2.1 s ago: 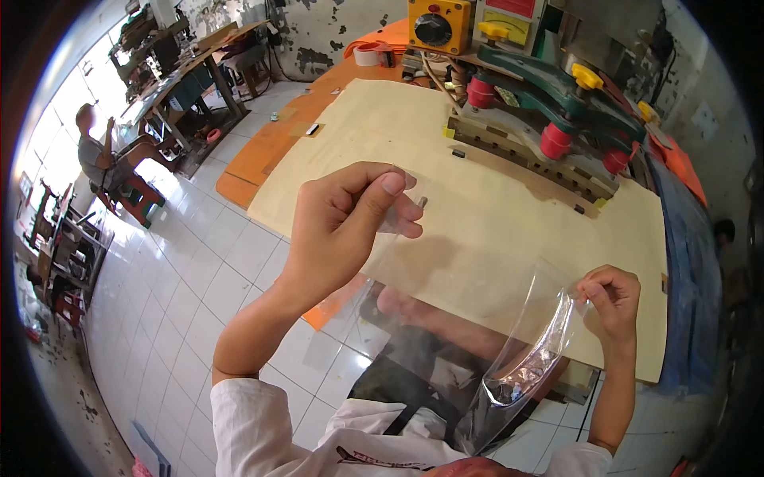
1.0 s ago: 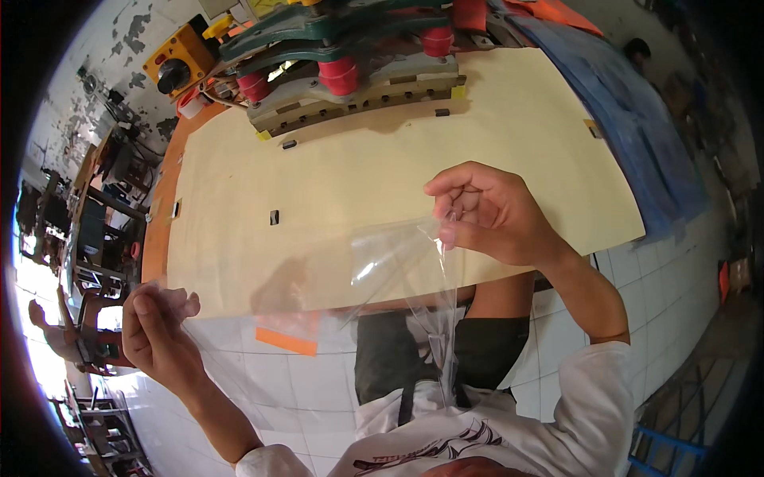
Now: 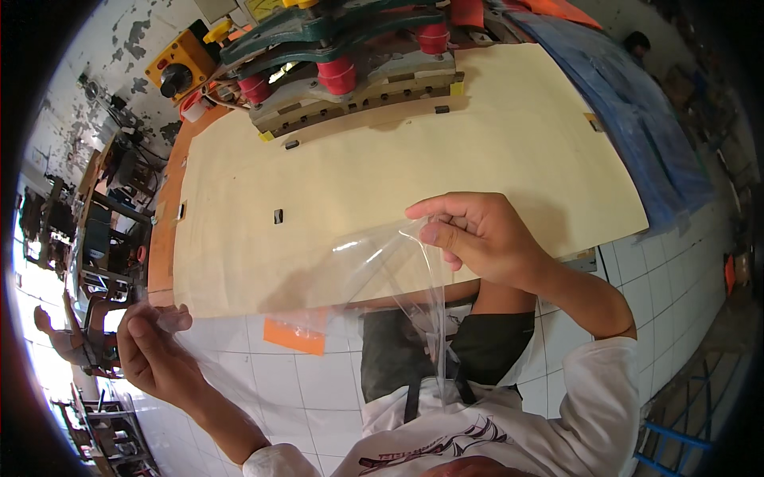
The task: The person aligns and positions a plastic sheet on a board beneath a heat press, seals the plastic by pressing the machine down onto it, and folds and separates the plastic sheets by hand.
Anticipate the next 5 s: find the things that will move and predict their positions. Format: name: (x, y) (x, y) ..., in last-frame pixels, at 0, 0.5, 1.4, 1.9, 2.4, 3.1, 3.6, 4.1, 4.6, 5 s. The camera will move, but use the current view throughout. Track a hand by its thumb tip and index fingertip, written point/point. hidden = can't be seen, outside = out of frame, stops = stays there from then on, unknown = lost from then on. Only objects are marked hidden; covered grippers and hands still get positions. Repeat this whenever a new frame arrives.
clear plastic sheet: (334, 316) (328, 324) (317, 312) (312, 314) (307, 315) (308, 317) (299, 324) (328, 311) stops
left hand: (127, 320)/(142, 302) (128, 311)/(142, 294) (172, 253)/(192, 249) (174, 255)/(197, 250) (162, 273)/(183, 265) (171, 259)/(195, 259) (164, 269)/(185, 264) (152, 279)/(169, 271) (142, 301)/(162, 298) (143, 308)/(163, 304)
right hand: (423, 234)/(412, 220) (424, 232)/(420, 237) (456, 200)/(465, 209) (460, 207)/(444, 194) (437, 214)/(441, 213) (425, 227)/(431, 219) (416, 234)/(442, 222) (429, 245)/(427, 231) (423, 242)/(415, 211) (417, 240)/(421, 227)

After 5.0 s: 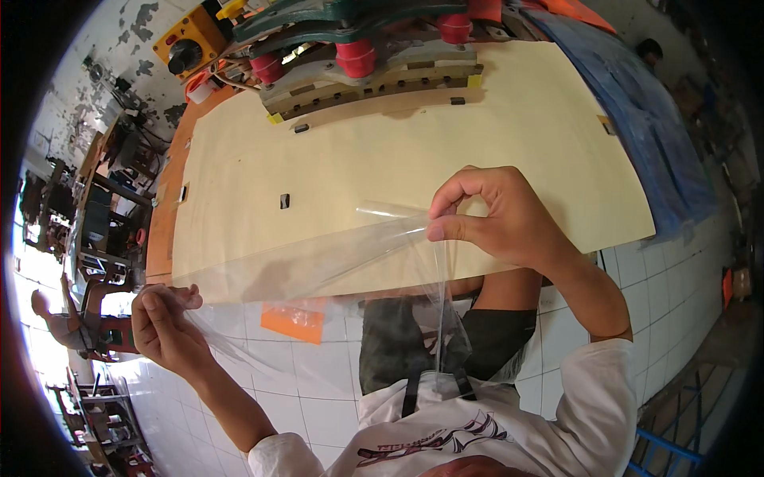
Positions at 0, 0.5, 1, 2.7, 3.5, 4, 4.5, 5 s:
clear plastic sheet: (340, 304) (340, 300) (364, 270) (444, 355) (392, 285) (436, 237) (406, 240) (406, 230)
left hand: (141, 293)/(162, 289) (144, 293)/(164, 287) (182, 214)/(205, 213) (486, 166)/(449, 152) (80, 150)/(98, 132) (276, 254)/(268, 224) (470, 258)/(471, 204) (465, 240)/(441, 191)
right hand: (431, 230)/(435, 218) (437, 217)/(435, 212) (493, 152)/(490, 152) (445, 292)/(441, 199) (693, 97)/(677, 88) outside unknown

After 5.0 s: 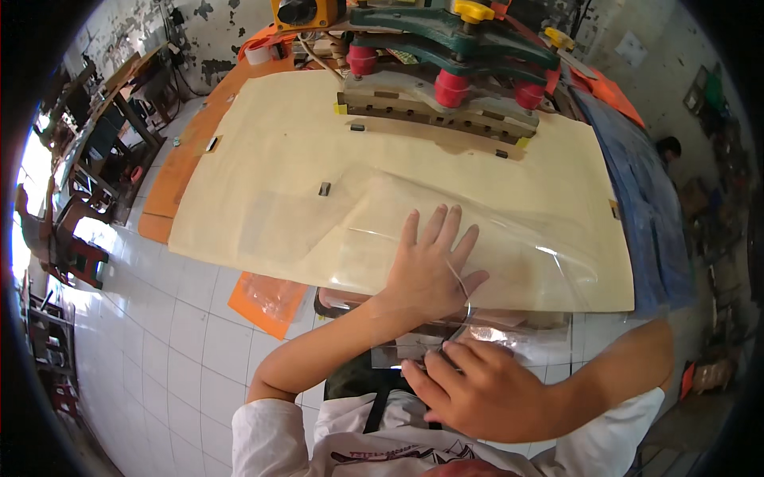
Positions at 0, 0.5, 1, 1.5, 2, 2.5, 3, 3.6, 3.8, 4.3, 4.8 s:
clear plastic sheet: (442, 250) (433, 265) (425, 260) (440, 250) (425, 238) (417, 234) (407, 232) (409, 234) (417, 232) (436, 233) (431, 234)
left hand: (482, 275)/(475, 227) (478, 285)/(481, 235) (473, 299)/(485, 250) (314, 324)/(319, 321) (391, 187)/(405, 155) (279, 189)/(280, 164) (177, 185)/(173, 183) (189, 122)/(194, 106) (246, 114)/(255, 87) (414, 220)/(433, 153) (376, 242)/(350, 188)
right hand: (443, 392)/(423, 366) (563, 245)/(556, 208) (490, 209)/(490, 222) (490, 180)/(490, 180) (486, 186)/(484, 186) (479, 194)/(478, 192) (472, 183)/(473, 182) (421, 236)/(417, 191) (424, 242)/(420, 192) (424, 243)/(418, 194) (431, 238)/(428, 186)

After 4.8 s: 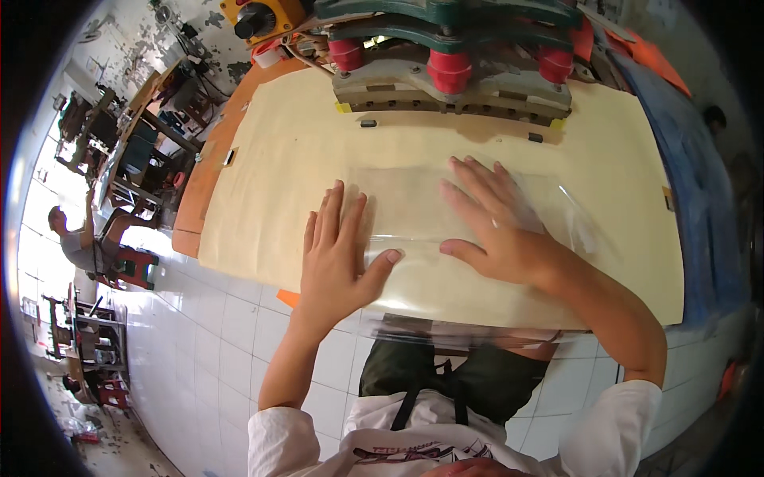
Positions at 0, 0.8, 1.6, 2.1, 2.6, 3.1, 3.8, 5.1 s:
clear plastic sheet: (451, 241) (461, 241) (461, 245) (475, 248) (466, 251) (462, 247) (447, 245) (455, 247)
left hand: (390, 252)/(358, 197) (394, 252)/(368, 206) (393, 252)/(381, 212) stops
right hand: (452, 245)/(446, 186) (548, 200)/(543, 180) (554, 219)/(559, 205) (621, 332)/(632, 270) (658, 272)/(637, 237) (682, 258)/(710, 229) (503, 290)/(480, 239) (559, 247)/(561, 208)

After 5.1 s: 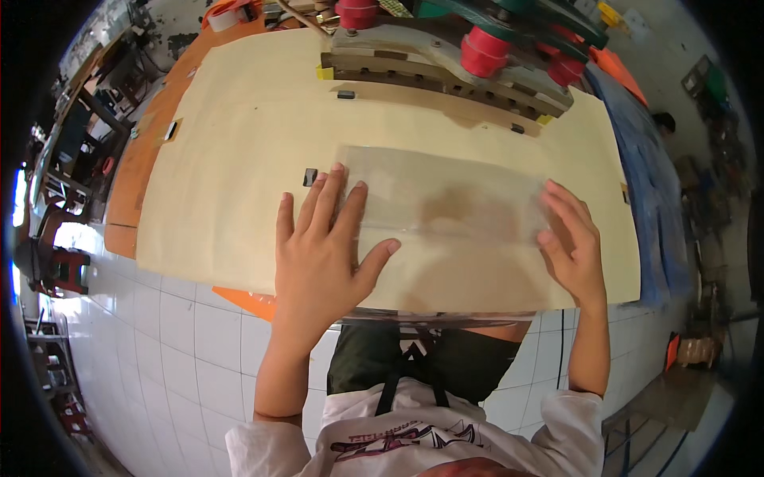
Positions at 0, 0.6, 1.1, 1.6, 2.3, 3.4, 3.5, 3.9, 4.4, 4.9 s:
clear plastic sheet: (444, 235) (448, 233) (450, 226) (454, 221) (467, 226) (673, 214) (675, 207) (659, 182) (646, 183) (645, 171)
left hand: (391, 242)/(361, 190) (389, 241)/(350, 189) (389, 240)/(352, 188) (377, 241)/(331, 163) (381, 249)/(351, 175) (363, 256)/(353, 202) (361, 257)/(354, 207) (339, 252)/(330, 215) (334, 255)/(330, 225) (360, 246)/(357, 220)
right hand: (541, 235)/(545, 198) (545, 210)/(546, 177) (533, 184)/(527, 180) (572, 206)/(566, 198) (588, 231)/(584, 224) (705, 224)/(695, 223) (713, 221)/(704, 213) (691, 176)/(687, 171) (678, 180)/(675, 176) (663, 198)/(665, 197)

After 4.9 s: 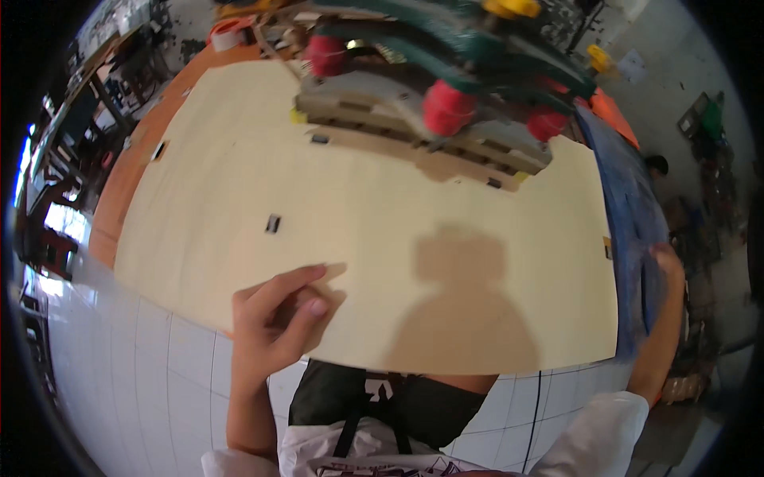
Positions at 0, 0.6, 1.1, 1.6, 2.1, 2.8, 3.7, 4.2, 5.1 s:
left hand: (315, 299)/(313, 273) (335, 309)/(337, 279) (336, 305)/(338, 279) (332, 302)/(333, 276) (333, 304)/(331, 279) (328, 299)/(329, 278) stops
right hand: (650, 248)/(652, 246) (651, 298)/(653, 295) (652, 305)/(653, 297) (654, 310)/(654, 304) (655, 306)/(652, 300) (659, 299)/(658, 293) (654, 302)/(652, 298) (655, 304)/(651, 300) (679, 274)/(681, 274)

